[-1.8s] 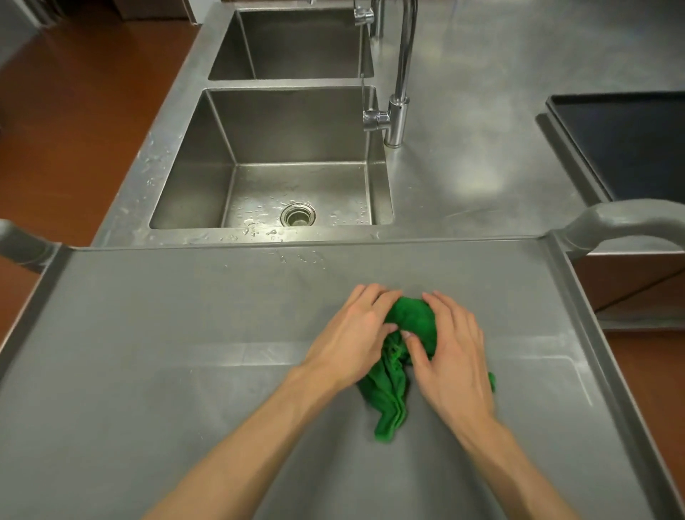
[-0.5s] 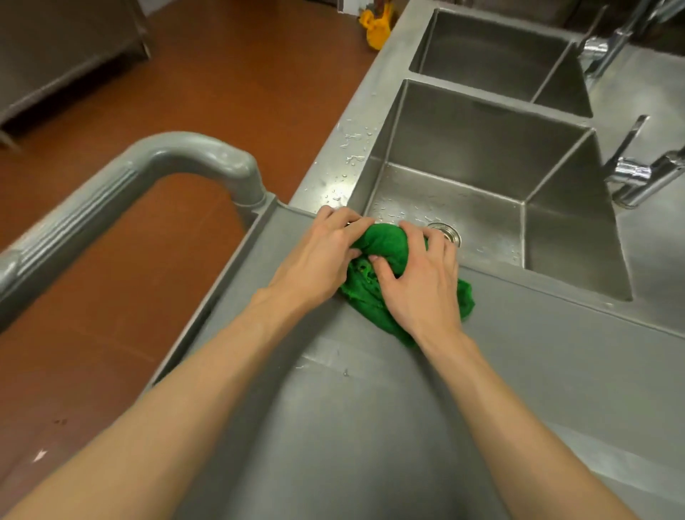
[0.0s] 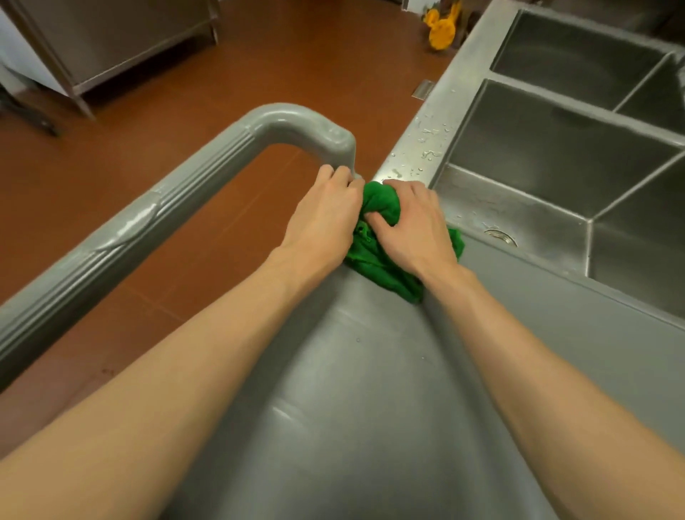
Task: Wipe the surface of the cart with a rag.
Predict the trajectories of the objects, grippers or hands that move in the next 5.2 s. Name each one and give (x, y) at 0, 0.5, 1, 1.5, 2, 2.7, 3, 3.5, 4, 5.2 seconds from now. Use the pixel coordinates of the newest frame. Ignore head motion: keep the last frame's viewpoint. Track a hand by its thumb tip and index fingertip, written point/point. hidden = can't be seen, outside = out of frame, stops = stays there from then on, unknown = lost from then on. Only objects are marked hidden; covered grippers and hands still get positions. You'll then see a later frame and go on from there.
green rag: (387, 236) (364, 290) (479, 470) outside outside outside outside outside outside (651, 351)
left hand: (340, 208)/(356, 181) (321, 290)/(321, 273) (448, 497)/(421, 482) outside outside outside outside outside outside (626, 343)/(629, 319)
right hand: (370, 211)/(384, 186) (350, 294)/(357, 261) (463, 473)/(456, 402) outside outside outside outside outside outside (656, 348)/(674, 317)

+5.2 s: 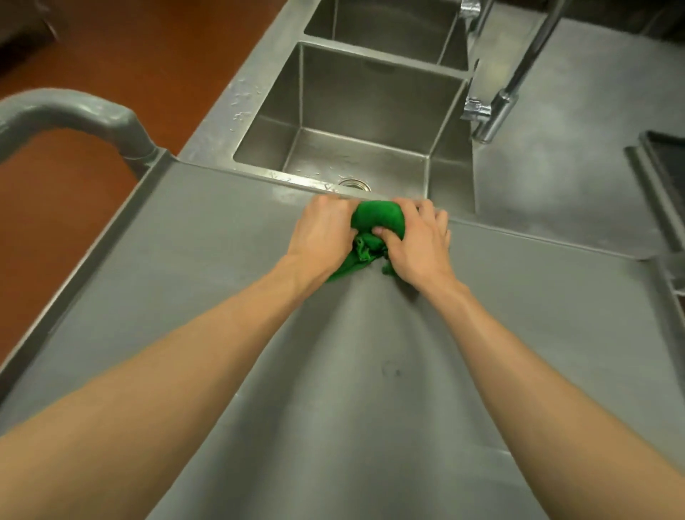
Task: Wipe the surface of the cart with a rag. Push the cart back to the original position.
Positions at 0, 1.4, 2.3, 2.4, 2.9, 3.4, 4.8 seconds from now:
green rag: (375, 231) (661, 426) hidden hidden hidden hidden hidden

